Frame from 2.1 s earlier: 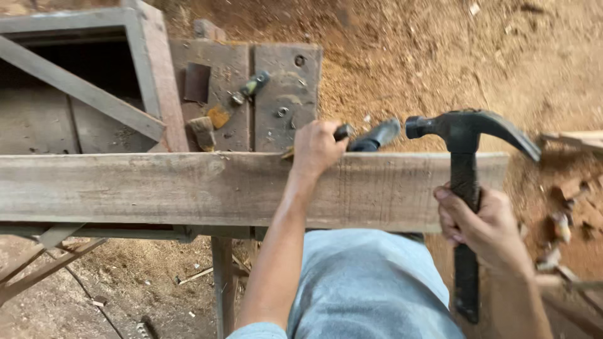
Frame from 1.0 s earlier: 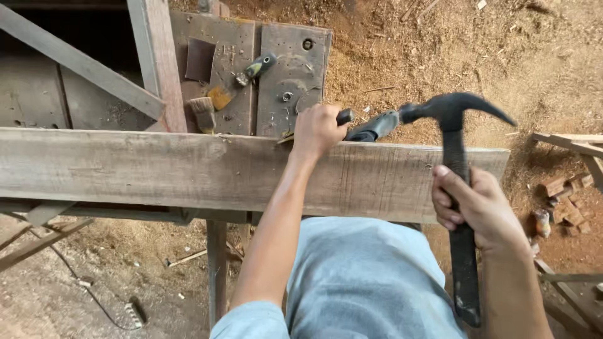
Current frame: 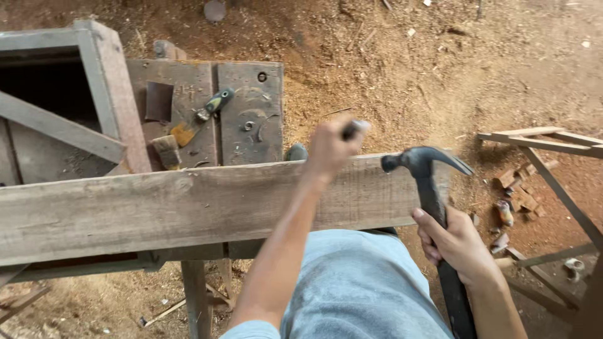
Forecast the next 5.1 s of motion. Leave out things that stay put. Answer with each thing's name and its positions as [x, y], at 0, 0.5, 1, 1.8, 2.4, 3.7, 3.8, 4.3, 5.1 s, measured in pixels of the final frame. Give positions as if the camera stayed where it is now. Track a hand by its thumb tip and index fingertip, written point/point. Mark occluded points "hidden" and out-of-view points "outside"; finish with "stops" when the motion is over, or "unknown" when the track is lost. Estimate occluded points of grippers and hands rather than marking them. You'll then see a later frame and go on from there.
black claw hammer: [434, 215] [546, 245] [574, 230] [596, 208] [587, 193] [594, 201] [568, 202] [533, 210] [583, 201]
black-handled chisel: [339, 137] [441, 147] [456, 148] [458, 150] [453, 149] [430, 148] [437, 146] [395, 137] [448, 142]
left hand: [364, 127]/[360, 127] [465, 148]/[461, 151] [480, 143]/[475, 147] [484, 139]/[476, 149] [476, 132]/[468, 143] [460, 130]/[447, 137] [473, 133]/[453, 135] [425, 120]/[413, 122] [481, 130]/[477, 133]
right hand: [418, 215]/[426, 227] [528, 245]/[524, 256] [552, 224]/[555, 240] [573, 207]/[574, 222] [568, 189]/[576, 208] [579, 204]/[578, 217] [547, 208]/[551, 220] [515, 216]/[517, 228] [562, 197]/[557, 208]

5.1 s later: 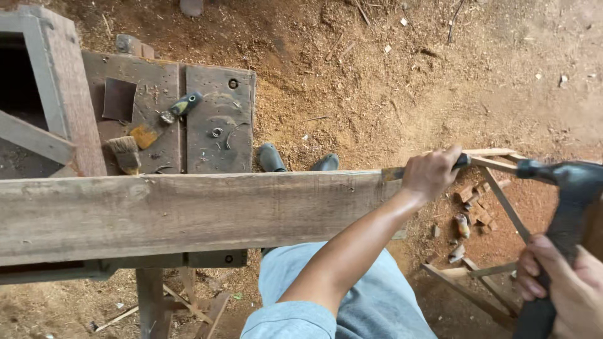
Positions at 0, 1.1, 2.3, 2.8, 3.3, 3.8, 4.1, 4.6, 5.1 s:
black claw hammer: [560, 245] [513, 244] [517, 213] [555, 201] [527, 198] [475, 208] [490, 182] [477, 199] [492, 217]
black-handled chisel: [426, 168] [414, 175] [396, 166] [389, 162] [380, 157] [379, 153] [381, 154] [382, 157] [366, 162]
left hand: [459, 158]/[456, 161] [449, 157]/[439, 166] [426, 144]/[420, 153] [418, 146]/[414, 151] [404, 137]/[401, 145] [405, 131]/[399, 143] [406, 135]/[402, 146] [405, 138]/[402, 148] [396, 140]/[388, 153]
right hand: [537, 238]/[532, 249] [495, 239]/[504, 255] [493, 208]/[499, 220] [518, 196]/[518, 211] [512, 201]/[510, 213] [466, 202]/[474, 219] [478, 183]/[483, 200] [461, 199]/[464, 210] [469, 214]/[474, 230]

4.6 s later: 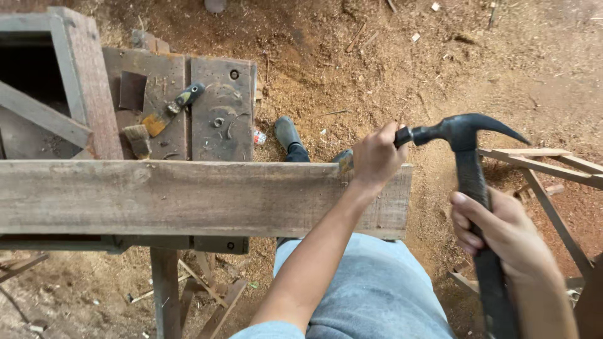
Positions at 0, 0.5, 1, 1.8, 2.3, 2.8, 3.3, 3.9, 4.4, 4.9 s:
black claw hammer: [475, 196] [489, 213] [458, 219] [433, 229] [416, 218] [456, 201] [427, 203] [451, 210] [410, 216] [418, 209]
black-handled chisel: [376, 151] [360, 156] [341, 159] [343, 161] [335, 166] [363, 159] [347, 153] [343, 166] [331, 162] [335, 155]
left hand: [400, 131]/[396, 141] [391, 133]/[383, 147] [371, 138]/[361, 155] [378, 150]/[371, 156] [368, 154]/[363, 158] [382, 146]/[379, 153] [373, 138]/[370, 147] [368, 150]/[363, 155] [361, 144]/[359, 153] [360, 141]/[360, 147]
right hand: [459, 196]/[461, 207] [466, 211]/[471, 227] [446, 222]/[446, 231] [415, 230]/[424, 242] [403, 221]/[412, 234] [438, 211]/[440, 218] [413, 209]/[420, 221] [421, 210]/[428, 221] [399, 219]/[410, 233] [403, 214]/[412, 226]

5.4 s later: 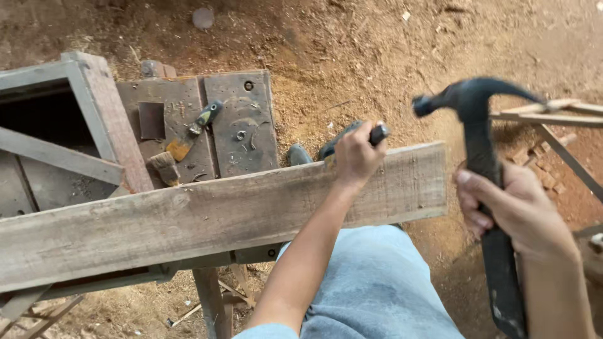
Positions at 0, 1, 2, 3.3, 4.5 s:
black claw hammer: [484, 172] [507, 186] [578, 211] [596, 161] [544, 167]
black-handled chisel: [357, 147] [375, 142] [445, 128] [438, 130] [438, 129]
left hand: [378, 129]/[377, 140] [400, 131]/[397, 127] [494, 125]/[468, 124] [470, 113]/[459, 126] [475, 117]/[465, 122]
right hand: [452, 178]/[461, 192] [482, 193]/[485, 198] [568, 215]/[555, 224] [569, 158]/[560, 175] [538, 167]/[538, 187]

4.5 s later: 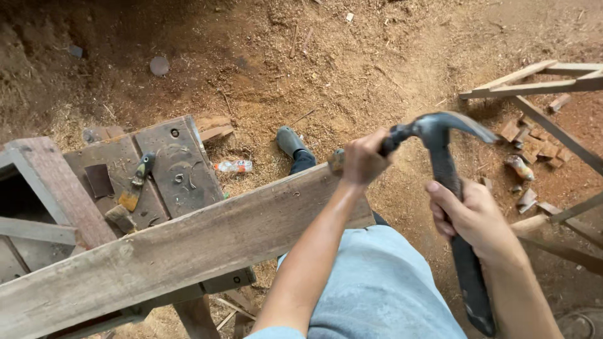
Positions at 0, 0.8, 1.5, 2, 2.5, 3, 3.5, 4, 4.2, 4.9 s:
black claw hammer: [449, 188] [466, 187] [464, 195] [459, 192] [496, 194] [507, 218] [458, 184] [455, 189] [481, 180] [502, 174]
left hand: [394, 137]/[389, 142] [401, 126]/[395, 136] [395, 133]/[392, 140] [391, 134]/[386, 142] [390, 135]/[389, 137] [382, 139]/[381, 132] [380, 125]/[380, 130] [385, 127]/[384, 131] [384, 131]/[382, 136] [394, 129]/[391, 129]
right hand: [441, 190]/[447, 209] [453, 189]/[460, 209] [454, 196]/[459, 218] [443, 193]/[455, 211] [462, 198]/[462, 210] [478, 213]/[476, 223] [443, 189]/[453, 209] [441, 190]/[455, 209] [455, 189]/[460, 205] [470, 178]/[474, 200]

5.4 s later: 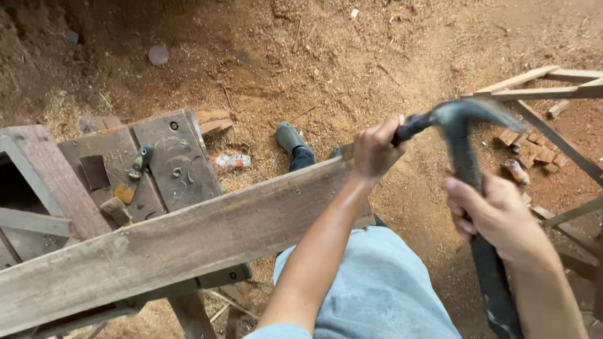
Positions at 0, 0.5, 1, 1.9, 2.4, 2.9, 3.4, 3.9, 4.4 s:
black claw hammer: [469, 184] [475, 187] [523, 175] [558, 177] [515, 150] [524, 161] [526, 135] [476, 154] [423, 138]
black-handled chisel: [375, 143] [373, 148] [365, 148] [366, 138] [362, 142] [361, 133] [363, 138] [356, 132] [347, 126]
left hand: [406, 128]/[401, 128] [399, 128]/[397, 121] [397, 126]/[393, 127] [388, 117]/[385, 120] [389, 120]/[384, 130] [381, 108]/[379, 121] [380, 114]/[379, 122] [377, 112]/[375, 120] [366, 106]/[366, 115]
right hand: [464, 185]/[470, 206] [462, 187]/[473, 207] [489, 178]/[485, 190] [530, 185]/[515, 193] [485, 148]/[488, 168] [505, 164]/[500, 177] [464, 150]/[467, 164] [470, 157]/[468, 172] [402, 139]/[419, 162]

